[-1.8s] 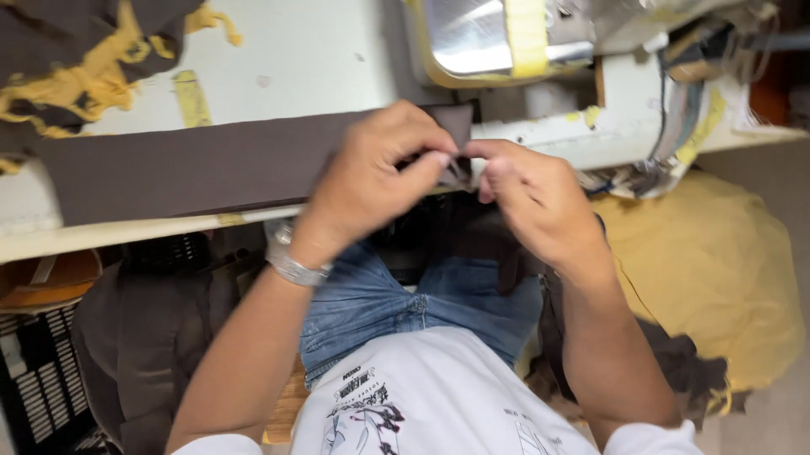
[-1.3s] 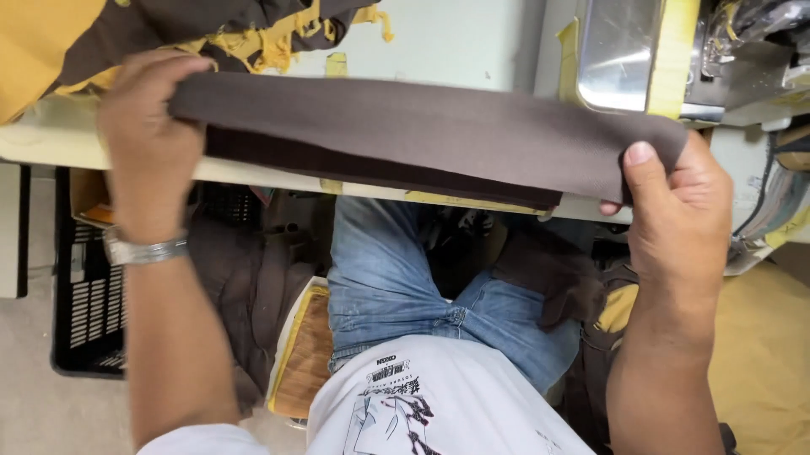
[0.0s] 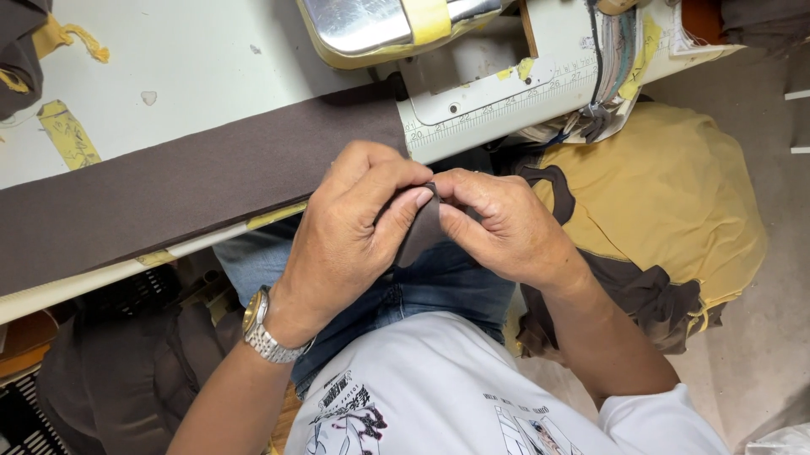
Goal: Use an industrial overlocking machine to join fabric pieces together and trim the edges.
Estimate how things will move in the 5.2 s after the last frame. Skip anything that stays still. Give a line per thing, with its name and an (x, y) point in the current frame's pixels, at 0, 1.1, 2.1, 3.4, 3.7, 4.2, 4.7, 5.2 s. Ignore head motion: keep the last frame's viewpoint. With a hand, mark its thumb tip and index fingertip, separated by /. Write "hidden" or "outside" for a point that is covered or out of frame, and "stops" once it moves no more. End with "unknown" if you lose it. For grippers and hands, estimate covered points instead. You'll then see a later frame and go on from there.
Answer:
dark brown fabric strip: (420, 233) (464, 72) hidden (510, 232) (451, 223) stops
dark brown fabric strip: (190, 185) (190, 185) (190, 185) (190, 185) (190, 185) (167, 202) (241, 166) (374, 189)
left hand: (421, 190)/(429, 177) (477, 3)/outside outside (457, 220)/(472, 207) (439, 219)/(451, 203) (363, 150)/(374, 146) (133, 244)/(96, 150) (312, 232)/(315, 235)
right hand: (437, 208)/(421, 199) (492, 68)/(497, 47) (472, 57)/(460, 25) (564, 219)/(555, 222) (536, 220)/(541, 201) (428, 161)/(405, 142) (359, 120)/(369, 136) (441, 163)/(447, 158)

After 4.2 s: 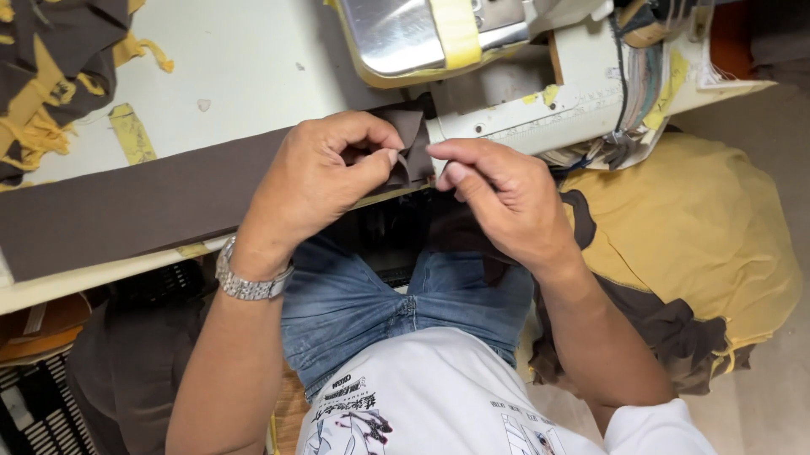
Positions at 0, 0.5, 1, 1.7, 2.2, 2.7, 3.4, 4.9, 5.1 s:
dark brown fabric strip: (209, 193) (289, 161) (403, 190) (463, 236) (468, 223) (453, 214) (460, 66) (477, 269) (477, 269)
dark brown fabric strip: hidden hidden (239, 186) (239, 186) (239, 186) (239, 186) (239, 186) (239, 186) (241, 241)
left hand: (391, 154)/(402, 151) (175, 230)/(155, 141) (340, 221)/(344, 222) (473, 213)/(461, 218) (449, 190)/(444, 189) (433, 199)/(431, 164) outside (451, 278)/(452, 256) (419, 190)/(408, 186)
right hand: (452, 167)/(431, 149) (391, 123)/(398, 139) (465, 172)/(470, 167) (487, 214)/(473, 199) (497, 240)/(469, 206) (493, 204)/(479, 198) (510, 76)/(527, 63) (570, 261)/(576, 241) (531, 233)/(529, 206)

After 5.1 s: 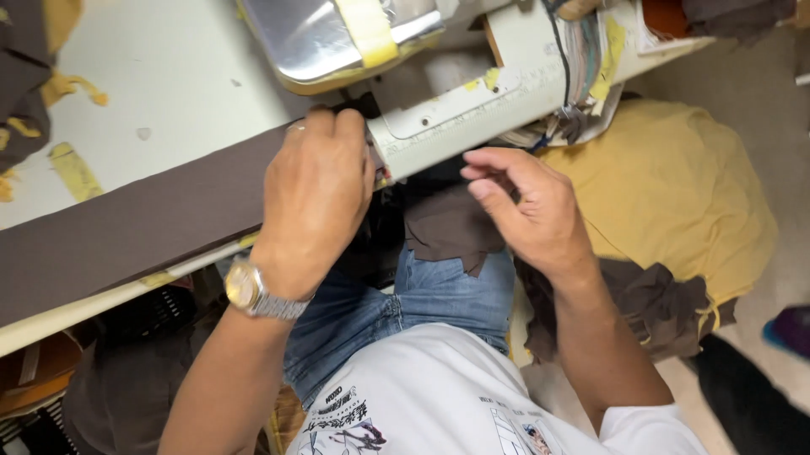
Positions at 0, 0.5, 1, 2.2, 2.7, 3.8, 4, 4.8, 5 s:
dark brown fabric strip: (171, 217) (125, 240) (144, 225) (375, 211) (393, 190) (388, 206) (367, 201) (380, 75) (379, 70)
left hand: (361, 154)/(348, 150) (333, 176)/(340, 160) unknown
right hand: (478, 182)/(474, 156) (341, 173)/(353, 171) (414, 122)/(410, 124) (423, 212)/(433, 181) (438, 190)/(441, 184) (433, 198)/(457, 186) (411, 193)/(433, 153) (434, 85)/(410, 34) (430, 88)/(404, 35)

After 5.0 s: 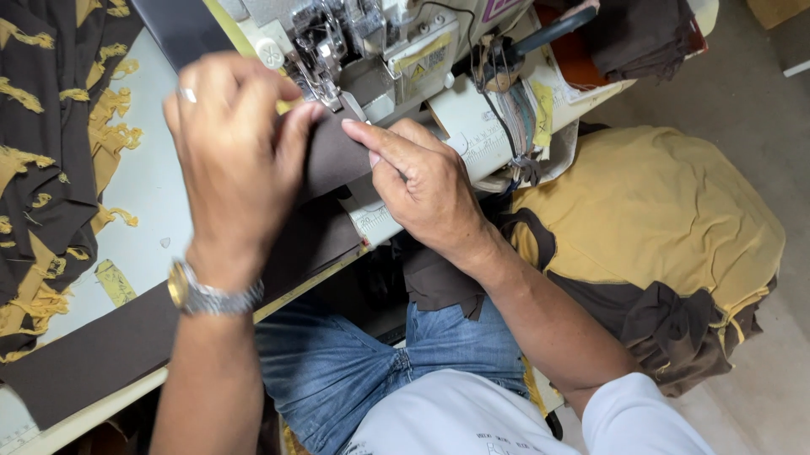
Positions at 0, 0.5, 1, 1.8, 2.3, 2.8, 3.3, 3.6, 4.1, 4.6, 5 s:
dark brown fabric strip: (332, 152) (298, 92) (203, 17) (437, 267) stops
dark brown fabric strip: (139, 331) (139, 331) (139, 331) (139, 331) (130, 322) (127, 327) (148, 297) (114, 299) (236, 306) (244, 300) (275, 280)
left hand: (334, 111)/(298, 108) (265, 65)/(270, 67) (173, 26)/(159, 49) (411, 293)/(405, 267) (280, 233)/(271, 213) (293, 252)/(299, 249) (185, 302)/(134, 259) outside (230, 281)/(229, 276) (242, 269)/(224, 265) (258, 263)/(245, 242)
right hand: (381, 156)/(349, 122) (382, 150)/(349, 125) (378, 173)/(369, 130) (523, 218)/(521, 204) (396, 225)/(392, 204) (377, 227)/(364, 223) (232, 229)/(229, 215) (309, 177)/(321, 181) (274, 247)/(281, 256) (272, 263)/(267, 268) (301, 240)/(288, 246)

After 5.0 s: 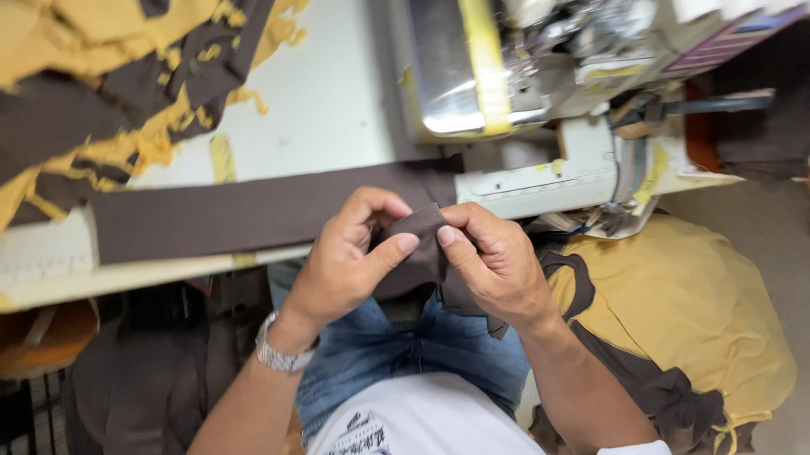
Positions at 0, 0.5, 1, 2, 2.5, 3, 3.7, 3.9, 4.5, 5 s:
dark brown fabric strip: (415, 253) (495, 133) (466, 97) outside hidden hidden (483, 324) stops
dark brown fabric strip: (266, 212) (266, 212) (266, 212) (266, 212) (266, 212) (266, 212) (266, 212) (277, 251) (343, 241) (241, 322)
left hand: (412, 233)/(405, 210) (527, 98)/(509, 96) (542, 159)/(545, 138) (474, 30)/(476, 29) unknown
right hand: (449, 226)/(429, 226) (543, 146)/(550, 136) (546, 147)/(553, 124) (537, 176)/(540, 134) unknown

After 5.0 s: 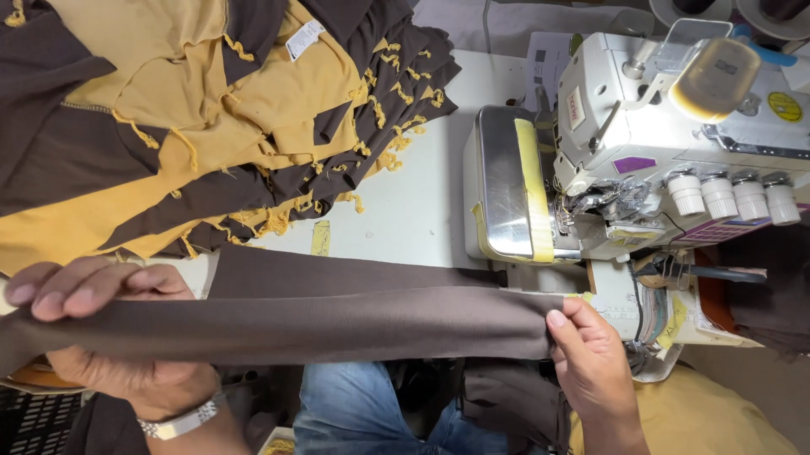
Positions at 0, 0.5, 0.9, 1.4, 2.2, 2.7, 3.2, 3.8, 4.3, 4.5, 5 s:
dark brown fabric strip: (291, 329) (439, 383) (436, 358) (442, 363) (413, 339) (408, 343) (406, 341) (413, 342) (415, 342) (413, 339) (424, 334)
left hand: (65, 307)/(37, 299) (378, 402)/(392, 387) (360, 393)/(383, 394) (436, 342)/(437, 344) (406, 318)/(401, 316) (391, 314)/(387, 313) (387, 314)/(385, 314) (394, 318)/(393, 316) (401, 319)/(398, 317) (404, 319)/(400, 315) (412, 315)/(408, 310)
right hand: (556, 319)/(545, 317) (504, 332)/(499, 346) (534, 333)/(521, 330) (451, 340)/(446, 334) (447, 349)/(426, 328) (425, 341)/(427, 316) (434, 336)/(423, 333) (441, 353)/(431, 338) (429, 365)/(431, 341) (430, 360)/(433, 348) (443, 346)/(448, 348)

